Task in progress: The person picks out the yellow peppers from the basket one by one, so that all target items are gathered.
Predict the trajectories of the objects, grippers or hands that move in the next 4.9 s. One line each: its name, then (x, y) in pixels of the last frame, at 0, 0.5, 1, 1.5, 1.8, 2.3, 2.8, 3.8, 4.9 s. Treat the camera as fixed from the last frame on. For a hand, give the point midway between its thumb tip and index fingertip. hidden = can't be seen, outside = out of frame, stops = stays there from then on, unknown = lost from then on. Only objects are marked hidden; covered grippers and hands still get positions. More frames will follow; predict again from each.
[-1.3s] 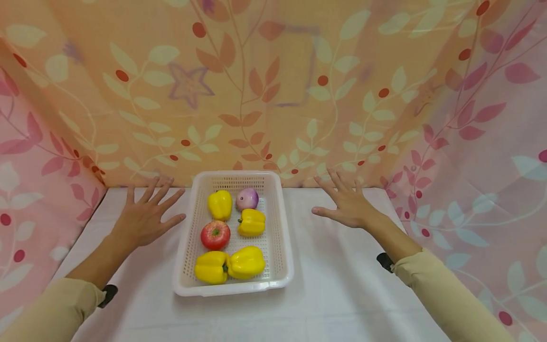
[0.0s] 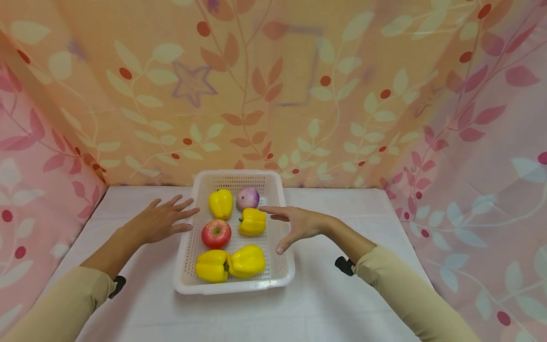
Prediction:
yellow bell pepper: (247, 261) (247, 261) (247, 261) (247, 261) (247, 261) (247, 263) (246, 260) (260, 201) (334, 193)
right hand: (265, 230) (254, 243) (245, 246) (237, 250) (236, 254) (239, 261) (238, 256) (260, 195) (337, 188)

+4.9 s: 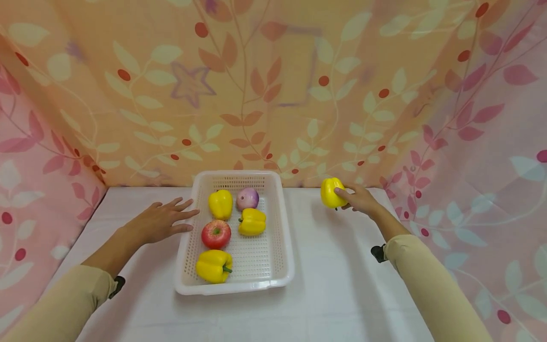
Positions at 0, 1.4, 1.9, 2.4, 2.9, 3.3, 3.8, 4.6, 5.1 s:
yellow bell pepper: (333, 193) (358, 216) stops
right hand: (336, 187) (366, 213) (366, 207) (341, 184) (288, 195) (254, 219) (227, 249) (208, 265) (207, 268)

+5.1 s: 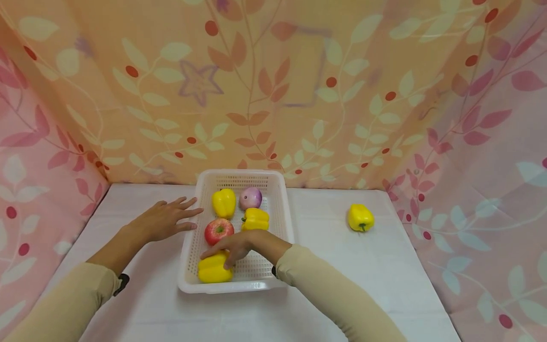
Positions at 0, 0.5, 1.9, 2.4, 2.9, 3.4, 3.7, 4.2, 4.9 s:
yellow bell pepper: (215, 268) (215, 267) (253, 219) (301, 193) (324, 208) (325, 212) stops
right hand: (210, 267) (210, 267) (253, 212) (303, 191) (328, 204) (330, 206) (329, 206) (329, 206) (302, 192)

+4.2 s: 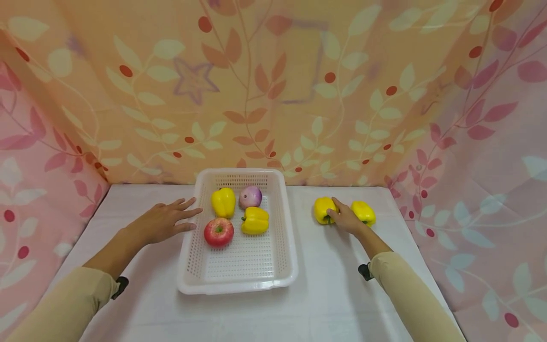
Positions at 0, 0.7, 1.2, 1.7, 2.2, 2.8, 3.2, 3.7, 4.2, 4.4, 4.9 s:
yellow bell pepper: (256, 221) (256, 221) (256, 221) (256, 221) (256, 221) (252, 222) (248, 223) (248, 223) (249, 224) (249, 218) (269, 208)
right hand: (330, 204) (302, 190) (263, 202) (244, 216) (243, 213) (242, 217) (239, 217) (238, 217) (239, 216) (240, 211) (261, 203)

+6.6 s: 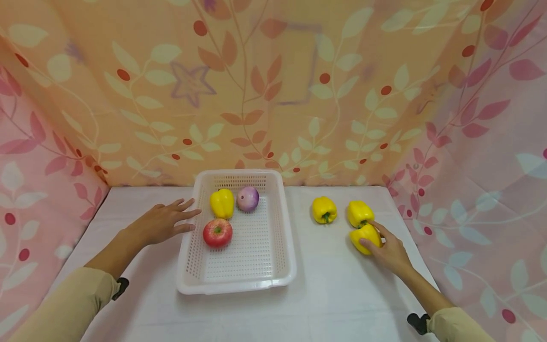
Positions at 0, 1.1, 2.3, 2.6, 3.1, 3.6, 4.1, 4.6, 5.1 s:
right hand: (366, 232) (372, 233) (321, 181) (286, 176) (248, 186) (234, 192) (225, 195) (220, 199) (218, 201)

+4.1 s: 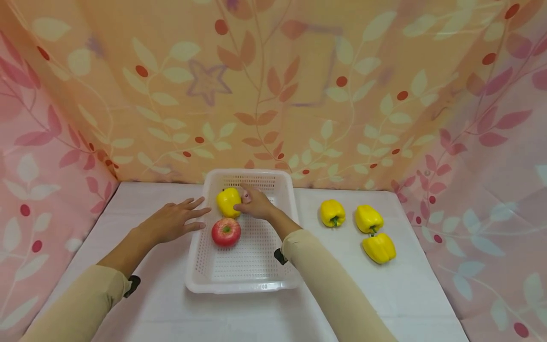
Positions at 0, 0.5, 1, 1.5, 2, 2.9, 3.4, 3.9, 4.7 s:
yellow bell pepper: (229, 202) (229, 202) (227, 202) (228, 202) (234, 201) (282, 189) (319, 202) (337, 222) hidden
right hand: (235, 195) (230, 199) (228, 200) (231, 198) (234, 195) (287, 186) (326, 200) (346, 225) unknown

